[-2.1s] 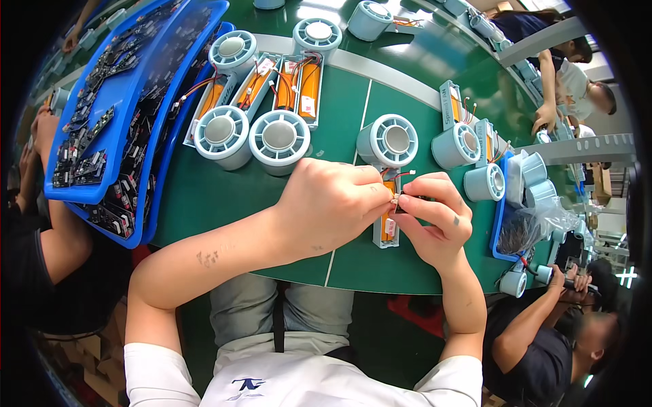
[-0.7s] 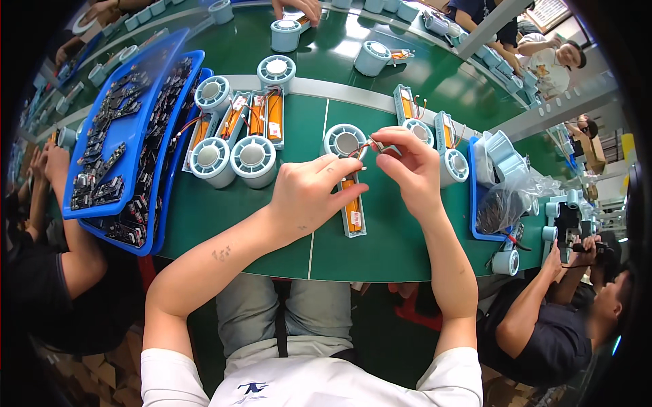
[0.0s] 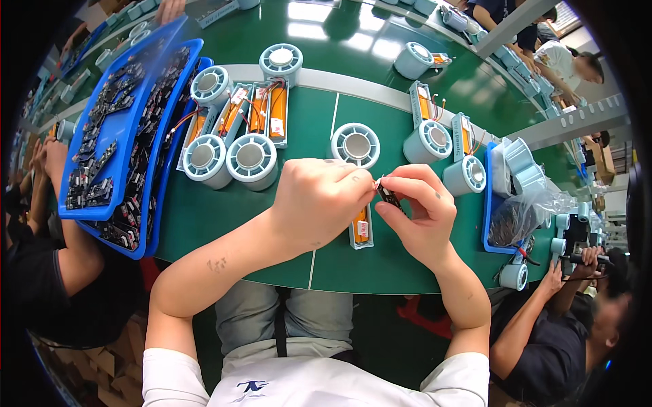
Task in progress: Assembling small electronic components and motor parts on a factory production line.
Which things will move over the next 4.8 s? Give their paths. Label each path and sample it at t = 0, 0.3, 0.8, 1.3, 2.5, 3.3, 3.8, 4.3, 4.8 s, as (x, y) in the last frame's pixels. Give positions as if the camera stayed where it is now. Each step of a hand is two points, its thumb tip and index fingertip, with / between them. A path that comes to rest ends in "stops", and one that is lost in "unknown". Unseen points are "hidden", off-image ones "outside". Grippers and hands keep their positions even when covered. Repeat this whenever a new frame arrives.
light blue handheld fan body with orange battery: (357, 159) (357, 159) (357, 159) (357, 159) (357, 159) (355, 171) (350, 168) stops
narrow black circuit board: (390, 197) (383, 196) (381, 196) (381, 200) (376, 207) (384, 200) (383, 187) (386, 211) (389, 203)
left hand: (370, 190)/(356, 188) (362, 191)/(353, 191) (367, 199)/(361, 194) (366, 204)/(363, 190) (359, 208)/(349, 199) (358, 202)/(354, 174) (343, 174)/(345, 161) (327, 181)/(337, 172) (332, 186)/(337, 172)
right hand: (377, 207)/(382, 183) (373, 205)/(380, 182) (381, 205)/(378, 187) (380, 210)/(378, 193) (376, 215)/(374, 199) (372, 202)/(370, 184) (368, 189)/(367, 172) (359, 202)/(360, 187) (362, 195)/(368, 179)

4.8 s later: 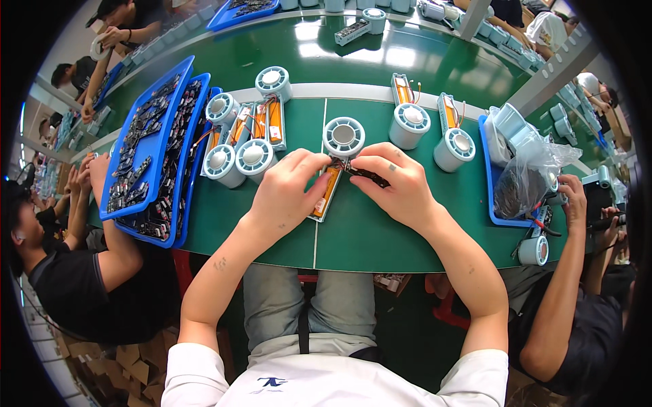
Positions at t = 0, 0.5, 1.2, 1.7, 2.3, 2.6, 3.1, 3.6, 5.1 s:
light blue handheld fan body with orange battery: (338, 158) (339, 155) (354, 154) (360, 152) (370, 124) (348, 39) (369, 34) (402, 47) (402, 47)
narrow black circuit board: (369, 176) (362, 170) (379, 169) (381, 179) (382, 142) (393, 116) (405, 84) (414, 61) (414, 61)
narrow black circuit board: (142, 169) (142, 169) (142, 169) (142, 169) (142, 169) (142, 169) (142, 169) (148, 172) (312, 120)
left hand: (328, 175)/(329, 162) (336, 161)/(332, 155) (335, 150)/(340, 115) (330, 162)/(332, 123) (320, 155)/(316, 111) (357, 181)/(361, 171) (381, 205)/(381, 198) (381, 184)/(383, 161) (316, 123)/(326, 106)
right hand: (355, 180)/(355, 163) (357, 173)/(355, 160) (358, 174)/(358, 159) (355, 178)/(357, 167) (355, 154)/(368, 142) (338, 45)/(358, 46) (351, 35)/(374, 36) (165, 163)/(162, 157) (363, 141)/(368, 131)

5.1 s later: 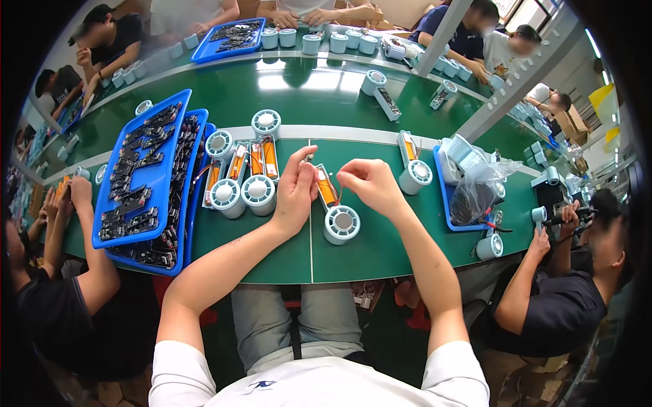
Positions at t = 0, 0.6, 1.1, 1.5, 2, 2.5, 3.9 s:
narrow black circuit board: (308, 160) (326, 181) (329, 182) (330, 182) (324, 194) stops
left hand: (307, 162)/(314, 147) (325, 187)/(336, 174) (326, 188)/(337, 176) (328, 192)/(336, 173) (327, 196)/(336, 178) (330, 194)/(336, 176) (316, 182)/(333, 169)
right hand: (344, 176)/(347, 167) (340, 188)/(341, 184) (338, 185)/(340, 180) (338, 187)/(338, 184) (343, 189)/(346, 191) (342, 188)/(342, 186) (350, 188)/(340, 176)

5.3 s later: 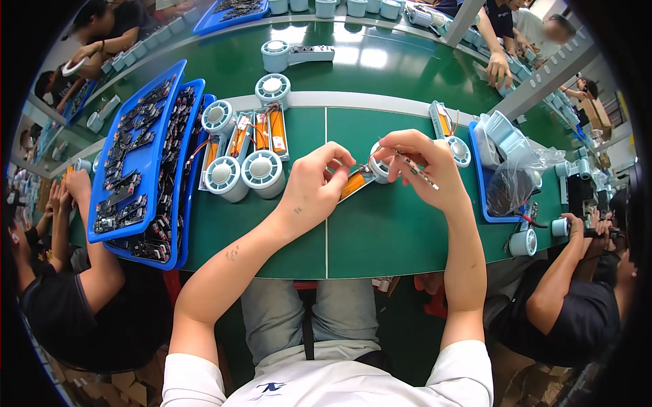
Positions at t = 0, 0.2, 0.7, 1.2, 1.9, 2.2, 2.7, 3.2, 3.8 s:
narrow black circuit board: (418, 171) (405, 176) (391, 158) (386, 159) (381, 163) stops
left hand: (349, 171)/(350, 161) (360, 172)/(364, 157) (354, 170)/(352, 170) (344, 187)/(358, 177) (340, 201)/(355, 193) (341, 203)/(355, 192) (336, 194)/(341, 181) (338, 203)/(347, 196) (334, 196)/(334, 192)
right hand: (398, 159)/(382, 145) (401, 159)/(380, 148) (381, 167)/(374, 153) (378, 167)/(370, 156) (377, 169)/(370, 160) (375, 168)/(366, 156) (379, 161)/(362, 139) stops

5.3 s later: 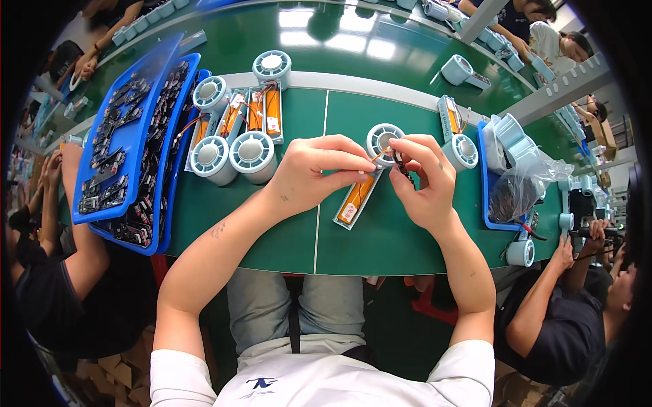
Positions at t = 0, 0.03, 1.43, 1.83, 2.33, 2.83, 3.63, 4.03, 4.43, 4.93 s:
narrow black circuit board: (402, 167) (402, 167) (393, 189) (388, 191) (386, 193) (396, 171) (404, 181) (400, 187) (397, 184) (394, 181)
left hand: (361, 179)/(369, 170) (361, 179)/(369, 170) (368, 180)/(359, 176) (367, 183)/(361, 176) (368, 194)/(360, 180) (370, 189)/(355, 175) (368, 179)/(366, 172) (366, 181)/(367, 174) (365, 184)/(360, 182) (378, 182)/(371, 175)
right hand: (392, 172)/(393, 143) (391, 172)/(393, 144) (378, 193)/(379, 171) (380, 205)/(375, 180) (384, 212)/(375, 182) (384, 190)/(385, 157) (391, 184)/(397, 161) (390, 191)/(387, 168) stops

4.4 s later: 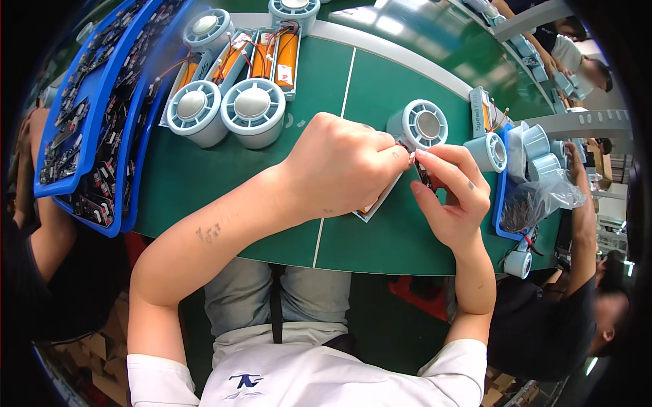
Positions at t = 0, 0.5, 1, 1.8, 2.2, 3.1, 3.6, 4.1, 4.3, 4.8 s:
left hand: (388, 166)/(382, 163) (405, 168)/(399, 157) (401, 171)/(402, 160) (400, 160)/(395, 144) (394, 161)/(396, 148) (390, 142)/(391, 135) (391, 140)/(391, 136) (391, 151)/(393, 144) (389, 159)/(399, 149) (389, 162)/(402, 142)
right hand: (415, 181)/(418, 154) (413, 181)/(417, 158) (412, 185)/(411, 160) (411, 178)/(413, 153) (413, 176)/(419, 160) (409, 169)/(415, 153) (407, 173)/(414, 158) (413, 167)/(425, 153) (413, 166)/(425, 149) (417, 162)/(426, 148)

